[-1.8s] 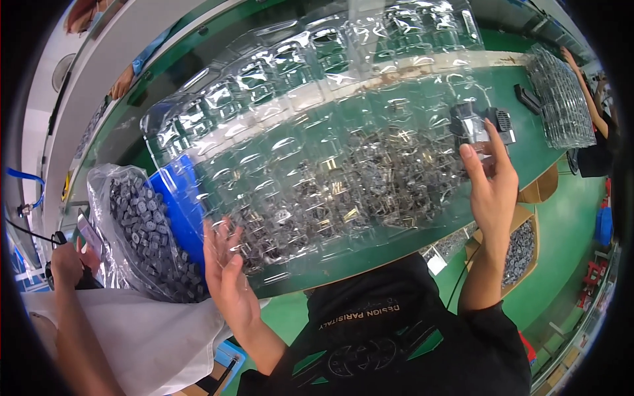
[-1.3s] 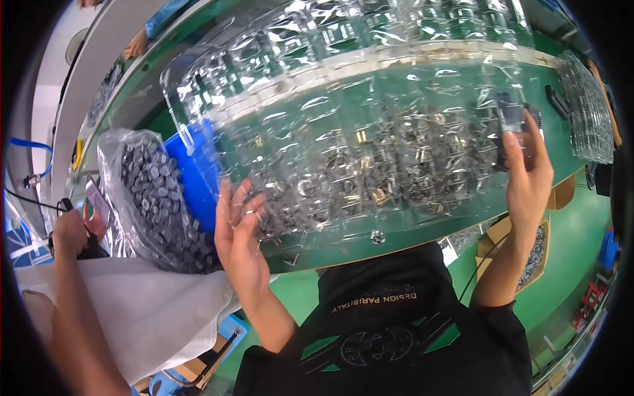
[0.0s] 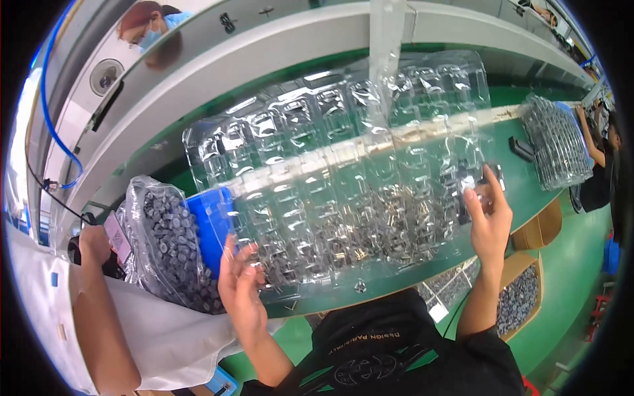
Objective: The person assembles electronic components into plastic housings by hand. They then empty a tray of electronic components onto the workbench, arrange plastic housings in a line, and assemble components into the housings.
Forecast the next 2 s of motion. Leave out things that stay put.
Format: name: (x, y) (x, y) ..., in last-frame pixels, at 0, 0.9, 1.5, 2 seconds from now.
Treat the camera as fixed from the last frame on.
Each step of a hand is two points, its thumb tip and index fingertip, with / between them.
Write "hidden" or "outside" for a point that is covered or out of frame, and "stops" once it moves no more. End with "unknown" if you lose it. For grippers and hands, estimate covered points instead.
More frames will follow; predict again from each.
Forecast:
clear plastic blister tray: (347, 168) (391, 135) hidden hidden
left hand: (249, 266)/(230, 238) (256, 287)/(227, 248) (314, 269)/(274, 242) (357, 261)/(386, 244)
right hand: (468, 191)/(484, 168) (545, 193)/(535, 182) unknown

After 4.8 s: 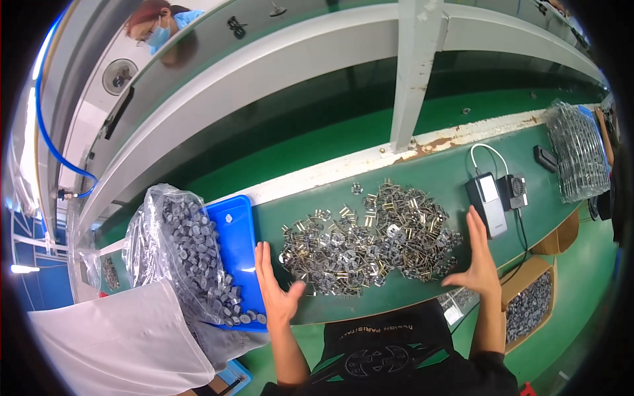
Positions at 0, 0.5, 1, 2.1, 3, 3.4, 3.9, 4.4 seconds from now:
clear plastic blister tray: (580, 150) (580, 150) (580, 150) (595, 156) (600, 156) (599, 148) (605, 150) (599, 194)
pile of metal pronged components: (369, 243) (371, 236) stops
left hand: (305, 273)/(268, 242) (334, 257)/(305, 220) (322, 212)/(316, 189) (565, 165)/(555, 157) (587, 142)/(580, 143) (591, 140)/(585, 140) (590, 149)/(585, 144) (574, 205)/(565, 171)
right hand: (439, 281)/(466, 211) (414, 280)/(428, 207) (409, 208)/(410, 171) (590, 177)/(588, 181) (590, 186)/(585, 158) (601, 175)/(601, 154) (596, 184)/(593, 163) (563, 199)/(552, 180)

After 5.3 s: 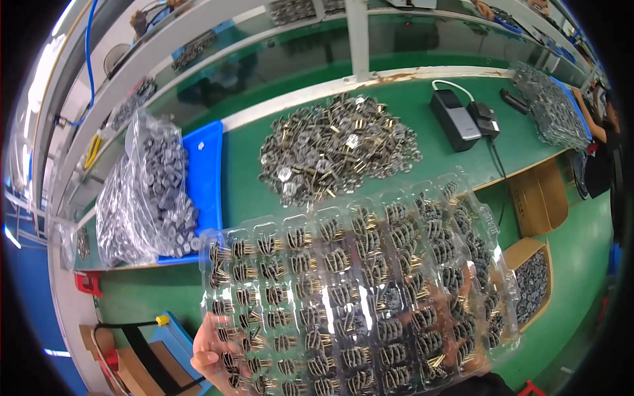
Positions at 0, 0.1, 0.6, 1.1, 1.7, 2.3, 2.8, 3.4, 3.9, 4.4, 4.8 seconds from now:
clear plastic blister tray: (362, 297) (362, 301) (367, 292) (360, 273) (358, 260) (365, 227) (369, 224) (364, 242) (350, 264) (348, 246) (338, 137)
left hand: (210, 346)/(227, 323) (215, 350)/(233, 328) (235, 342)/(249, 308) (215, 323)/(240, 299) (238, 288)/(215, 274) (224, 290)/(208, 242) (213, 277)/(205, 225) (219, 231)/(217, 206) (254, 220)/(229, 202) (230, 210)/(222, 193) (222, 222)/(219, 204)
right hand: (434, 249)/(421, 238) (431, 257)/(420, 246) (443, 272)/(437, 255) (486, 264)/(527, 219) (498, 266)/(531, 230) (504, 214)/(550, 150) (507, 222)/(519, 137) (469, 170)/(468, 145) (452, 178)/(449, 155) (448, 167)/(442, 146) (450, 138)/(438, 136)

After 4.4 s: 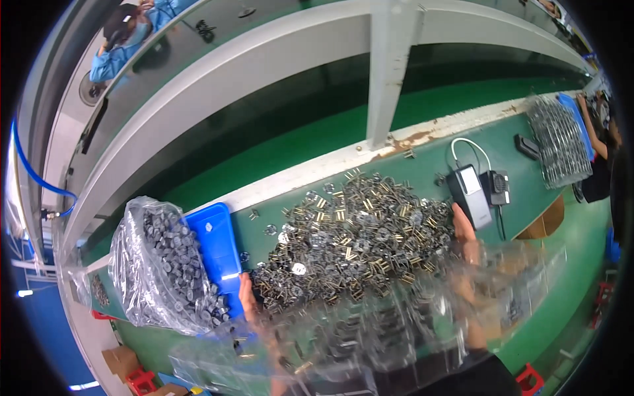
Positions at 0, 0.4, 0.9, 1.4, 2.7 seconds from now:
clear plastic blister tray: (371, 332) (358, 222) (358, 203) (340, 196) (329, 160)
left hand: (261, 296)/(248, 277) (256, 307)/(245, 279) (245, 293)/(244, 270) (238, 288)/(244, 265) (211, 264)/(219, 238)
right hand: (460, 249)/(457, 218) (467, 225)/(455, 206) (466, 233)/(452, 212) (480, 221)/(461, 205) (483, 185)/(462, 179)

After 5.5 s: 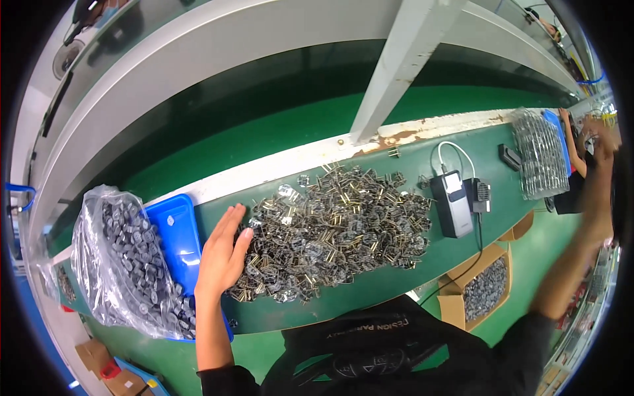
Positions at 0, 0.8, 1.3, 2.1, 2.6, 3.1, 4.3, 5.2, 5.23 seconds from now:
pile of metal pronged components: (329, 231) (302, 240) (319, 231) (277, 302) stops
blue plastic tray: (180, 252) (180, 252) (180, 252) (195, 265) (184, 261) (202, 264) (194, 257) (187, 242) (186, 243)
left hand: (249, 232)/(240, 210) (272, 314)/(233, 300) (276, 319)/(239, 303) (227, 338)/(207, 336) (152, 318)/(151, 320) (137, 281)/(131, 302) (182, 322)/(170, 309) (194, 307)/(180, 299) (195, 306)/(180, 298)
right hand: (580, 111)/(571, 51) (418, 200)/(413, 173) (433, 227)/(440, 197) (227, 284)/(226, 282) (211, 282)/(206, 285) (238, 285)/(226, 286) (201, 289)/(186, 296) (155, 299)/(136, 306) (153, 302)/(133, 308)

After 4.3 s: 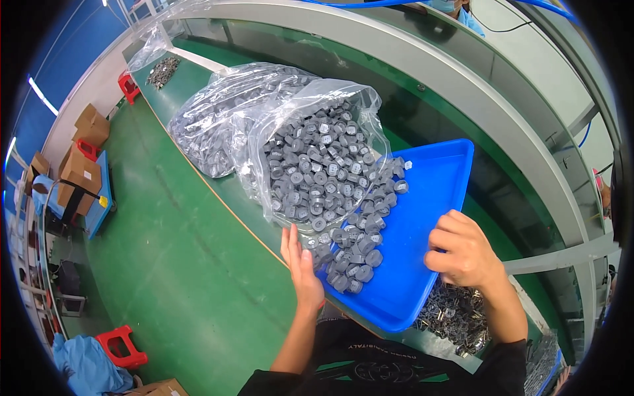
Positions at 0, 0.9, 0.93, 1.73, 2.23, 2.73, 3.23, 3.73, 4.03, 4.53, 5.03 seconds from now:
blue plastic tray: (404, 233) (417, 222) (417, 222) (451, 264) (468, 260) (486, 72) (461, 53) stops
left hand: (304, 250)/(291, 225) (337, 254)/(327, 234) (339, 254)/(328, 234) (362, 261)/(350, 240) (351, 263)/(344, 244) (338, 286)/(336, 270) (325, 274)/(328, 261) (324, 270)/(328, 259) (321, 268)/(326, 259) (331, 284)/(339, 271) (394, 233)/(403, 223)
right hand: (435, 265)/(441, 261) (430, 240)/(436, 230) (431, 240)/(438, 230) (485, 329)/(502, 298) (536, 341)/(550, 335) (558, 115)/(559, 103) (549, 278)/(552, 268) (472, 351)/(473, 351) (470, 343)/(466, 343) (476, 354)/(485, 349) (491, 332)/(495, 329)

